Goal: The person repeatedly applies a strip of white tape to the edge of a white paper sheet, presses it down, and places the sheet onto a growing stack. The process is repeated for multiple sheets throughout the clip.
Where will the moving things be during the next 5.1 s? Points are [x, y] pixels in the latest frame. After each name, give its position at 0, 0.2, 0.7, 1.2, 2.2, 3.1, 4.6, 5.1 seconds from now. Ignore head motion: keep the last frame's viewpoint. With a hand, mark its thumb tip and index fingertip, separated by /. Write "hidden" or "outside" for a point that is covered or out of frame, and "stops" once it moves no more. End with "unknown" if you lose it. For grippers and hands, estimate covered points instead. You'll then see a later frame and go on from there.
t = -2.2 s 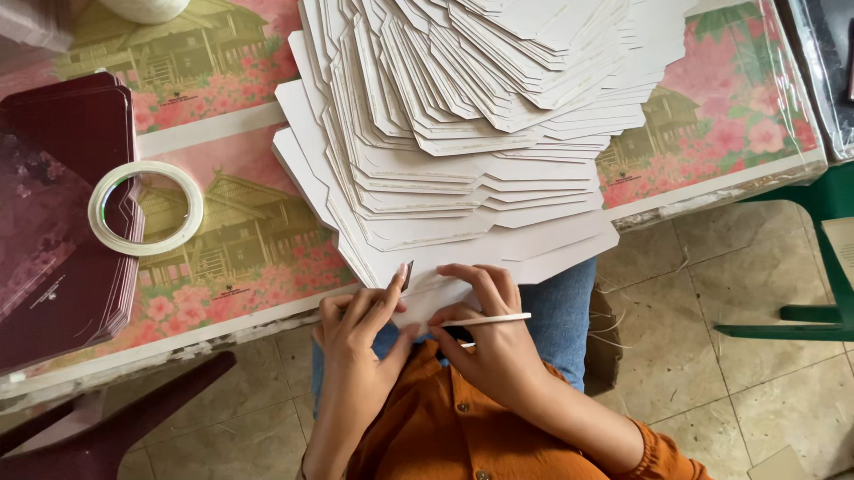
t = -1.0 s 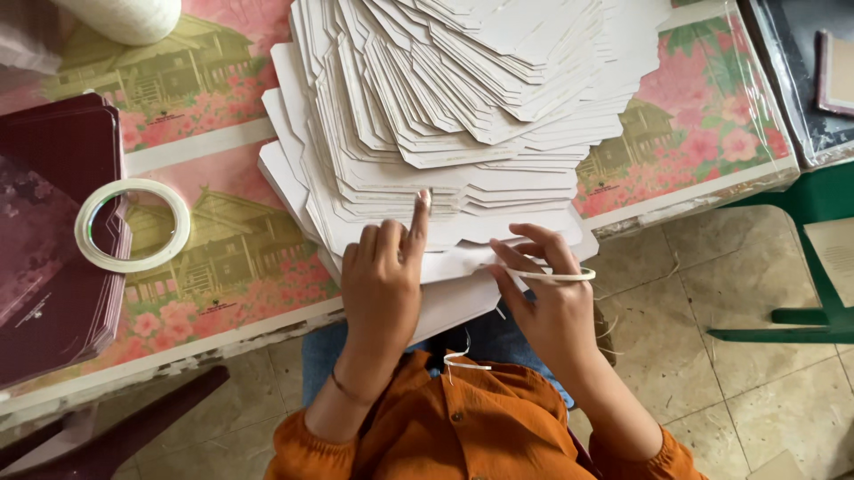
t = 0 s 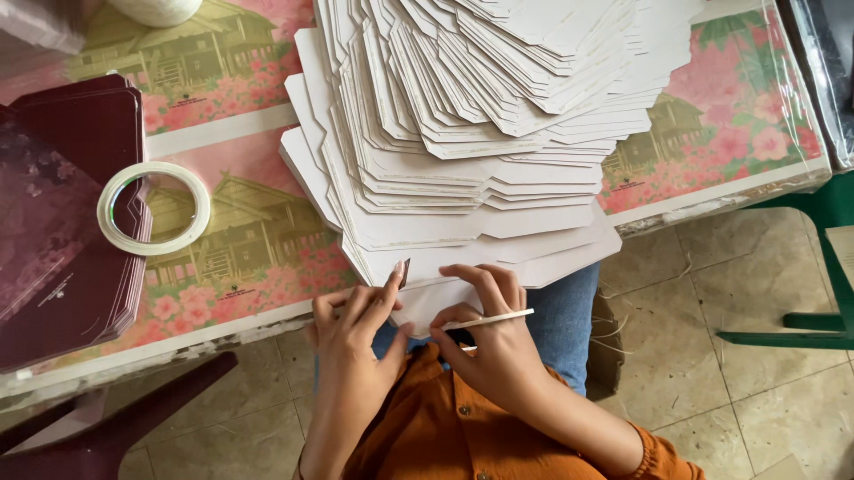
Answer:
thin white tape roll: [491, 319] [492, 327] [582, 290] [575, 275] [497, 317] [584, 290] [492, 311] [575, 294]
small cutter blade: [404, 272] [410, 269] [445, 266] [467, 195] [408, 271] [464, 255] [406, 271] [413, 269]
white die-cut paper sheet: [480, 273] [482, 275] [485, 271] [483, 246] hidden hidden hidden hidden
left hand: [411, 324]/[402, 268] [423, 322]/[410, 266] [443, 320]/[439, 265] [433, 226]/[463, 197] [411, 323]/[407, 268] [463, 307]/[459, 254] [410, 321]/[406, 267] [420, 322]/[412, 265]
right hand: [434, 328]/[437, 326] [433, 332]/[435, 318] [512, 289]/[524, 294] [512, 256]/[518, 253] [438, 331]/[441, 330] [515, 289]/[527, 288] [433, 321]/[436, 323] [505, 294]/[514, 289]

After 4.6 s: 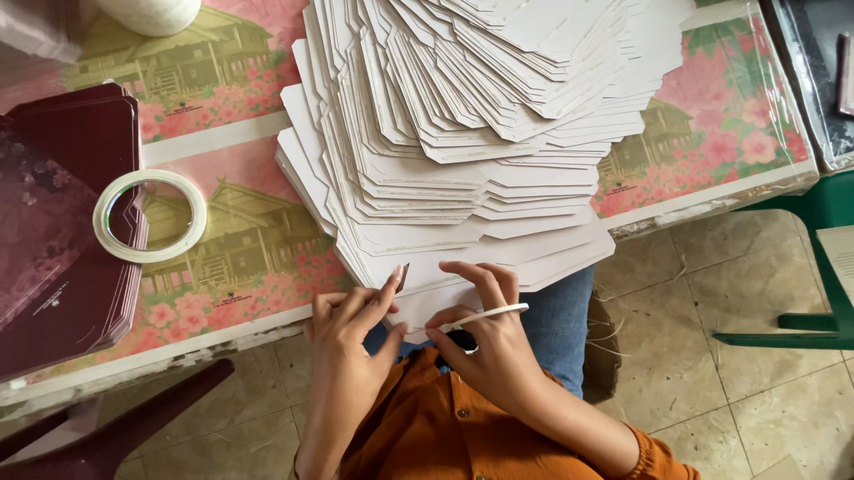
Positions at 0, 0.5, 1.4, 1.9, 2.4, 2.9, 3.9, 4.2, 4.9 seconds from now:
thin white tape roll: [487, 315] [568, 296] [567, 267] [557, 249] [547, 276] [463, 278] [557, 268] [590, 267] [545, 294]
small cutter blade: [402, 276] [409, 273] [461, 232] [453, 183] [480, 232] [377, 231] [468, 219] [492, 153] [476, 235]
left hand: [406, 325]/[401, 272] [416, 327]/[408, 270] [432, 257]/[461, 228] [426, 211]/[453, 187] [457, 259]/[482, 233] [384, 282]/[373, 228] [472, 277]/[465, 226] [451, 187]/[491, 154] [456, 258]/[473, 238]
right hand: [429, 325]/[431, 327] [500, 297]/[509, 292] [510, 255]/[512, 252] [499, 238]/[502, 235] [492, 264]/[494, 267] [403, 291]/[404, 290] [489, 261]/[509, 262] [509, 230]/[525, 235] [482, 279]/[491, 287]

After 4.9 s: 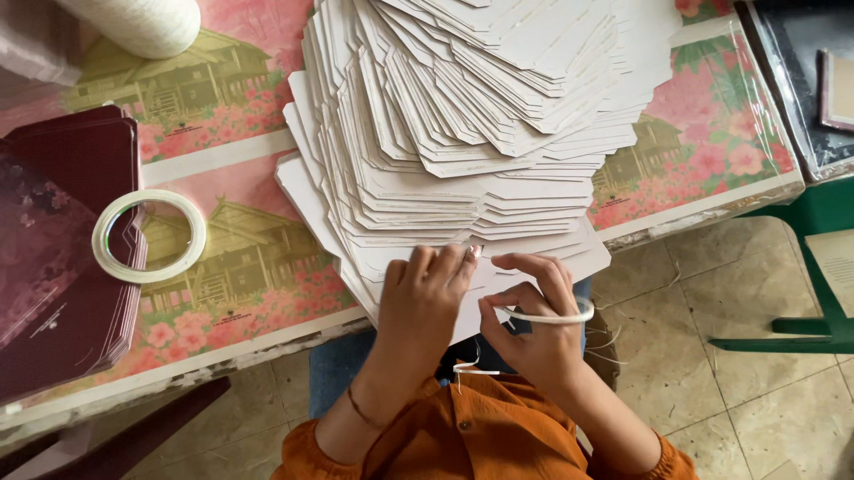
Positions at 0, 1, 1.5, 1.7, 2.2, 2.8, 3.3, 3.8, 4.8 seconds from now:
thin white tape roll: [546, 311] [568, 281] [574, 282] [591, 273] [550, 276] [480, 293] [479, 298] [546, 271] [548, 255]
small cutter blade: [476, 252] [386, 245] [492, 242] [491, 178] [464, 259] [381, 228] [383, 232] [383, 236] [441, 219]
left hand: [456, 275]/[473, 255] [398, 304]/[383, 244] [484, 288]/[492, 244] [447, 207]/[490, 179] [440, 285]/[462, 264] [380, 285]/[380, 231] [388, 291]/[381, 230] [393, 289]/[381, 236] [445, 282]/[434, 222]
right hand: [483, 296]/[492, 304] [497, 282]/[517, 282] [501, 270]/[524, 275] [513, 247]/[532, 256] [496, 263]/[502, 261] [417, 295]/[421, 288] [417, 284]/[427, 285] [481, 267]/[500, 270] [488, 264]/[506, 268]

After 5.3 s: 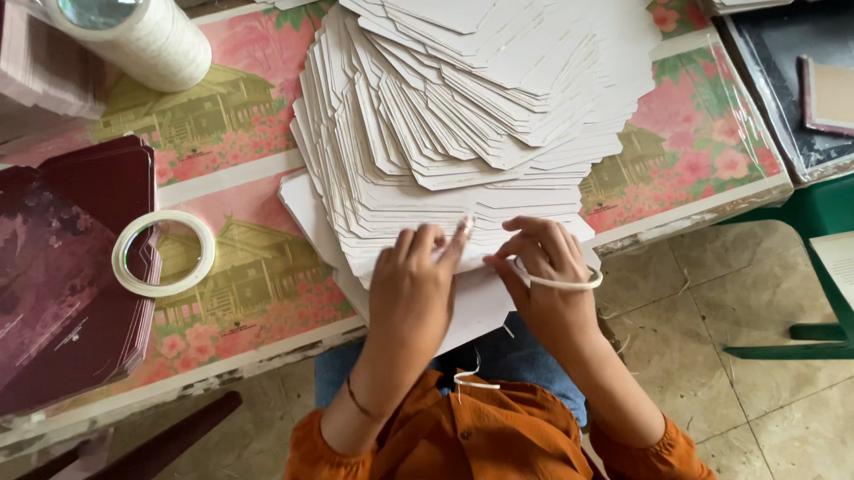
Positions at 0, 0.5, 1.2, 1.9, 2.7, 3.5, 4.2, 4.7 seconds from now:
thin white tape roll: [558, 275] [538, 270] [472, 295] [533, 275] [561, 251] [542, 318] [500, 347] [568, 311]
small cutter blade: [467, 224] [440, 241] [366, 236] [370, 241] [467, 195] [438, 259] [403, 301] [460, 287]
left hand: [449, 266]/[463, 237] [420, 269]/[438, 244] [365, 292]/[364, 237] [380, 298]/[367, 238] [446, 222]/[464, 195] [405, 293]/[433, 273] [422, 355]/[398, 297] [465, 336]/[453, 287]
right hand: [491, 254]/[505, 259] [486, 254]/[485, 244] [409, 297]/[411, 293] [473, 275]/[489, 273] [497, 243]/[505, 242] [480, 319]/[482, 310] [448, 359]/[446, 336] [509, 316]/[522, 316]

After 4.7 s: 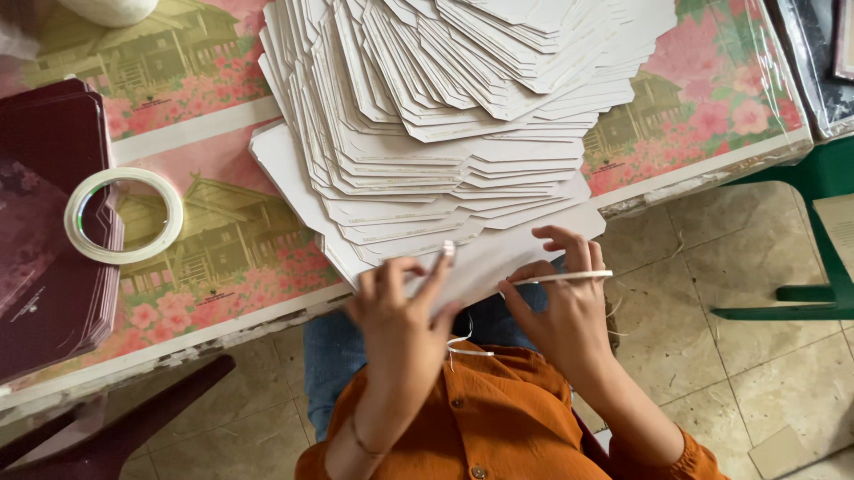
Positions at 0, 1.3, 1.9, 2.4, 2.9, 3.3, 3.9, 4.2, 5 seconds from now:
thin white tape roll: [566, 276] [486, 300] [540, 289] [557, 271] [545, 261] [550, 251] [512, 265] [467, 271] [510, 263]
small cutter blade: [450, 251] [378, 251] [379, 258] [469, 231] [424, 173] [423, 136] [447, 232] [351, 217] [351, 225]
left hand: [455, 302]/[443, 250] [386, 302]/[374, 247] [399, 315]/[377, 255] [467, 289]/[464, 239] [386, 207]/[420, 171] [387, 169]/[419, 144] [429, 257]/[448, 234] [343, 265]/[351, 219] [360, 283]/[347, 222]
right hand: [502, 282]/[516, 281] [428, 311]/[433, 308] [468, 296]/[476, 288] [494, 274]/[514, 276] [484, 242]/[494, 245] [479, 226]/[487, 223] [459, 260]/[463, 260] [410, 286]/[416, 281] [435, 263]/[450, 264]

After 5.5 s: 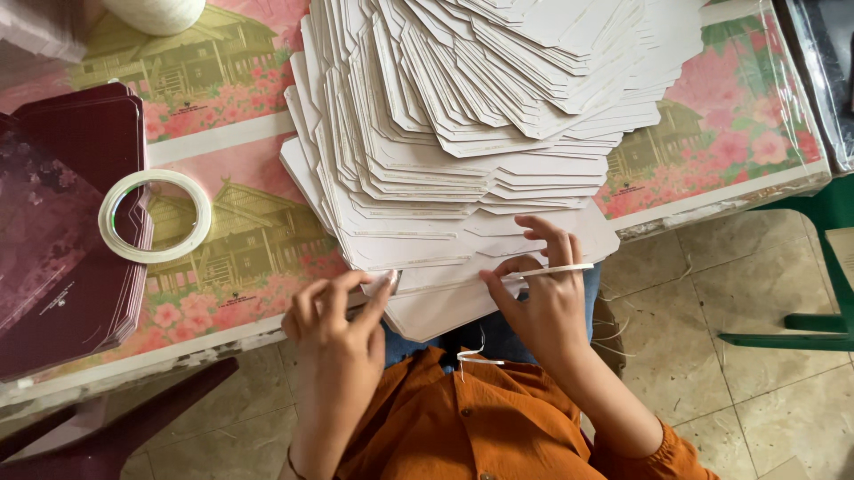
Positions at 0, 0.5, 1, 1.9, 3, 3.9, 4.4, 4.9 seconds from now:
thin white tape roll: [552, 269] [549, 300] [505, 329] [578, 293] [567, 311] [545, 307] [561, 296] [575, 291]
small cutter blade: [395, 281] [480, 273] [403, 272] [446, 261] [491, 255] [411, 277] stops
left hand: [369, 317]/[389, 276] [458, 307]/[479, 272] [414, 324]/[401, 266] [451, 315]/[438, 262] [470, 289]/[490, 255] [426, 333]/[411, 277] stops
right hand: [483, 271]/[497, 276] [497, 290]/[499, 280] [445, 334]/[449, 334] [514, 292]/[526, 294] [505, 300]/[511, 300] [484, 314]/[493, 309] [506, 302]/[516, 300] [512, 294]/[517, 294]

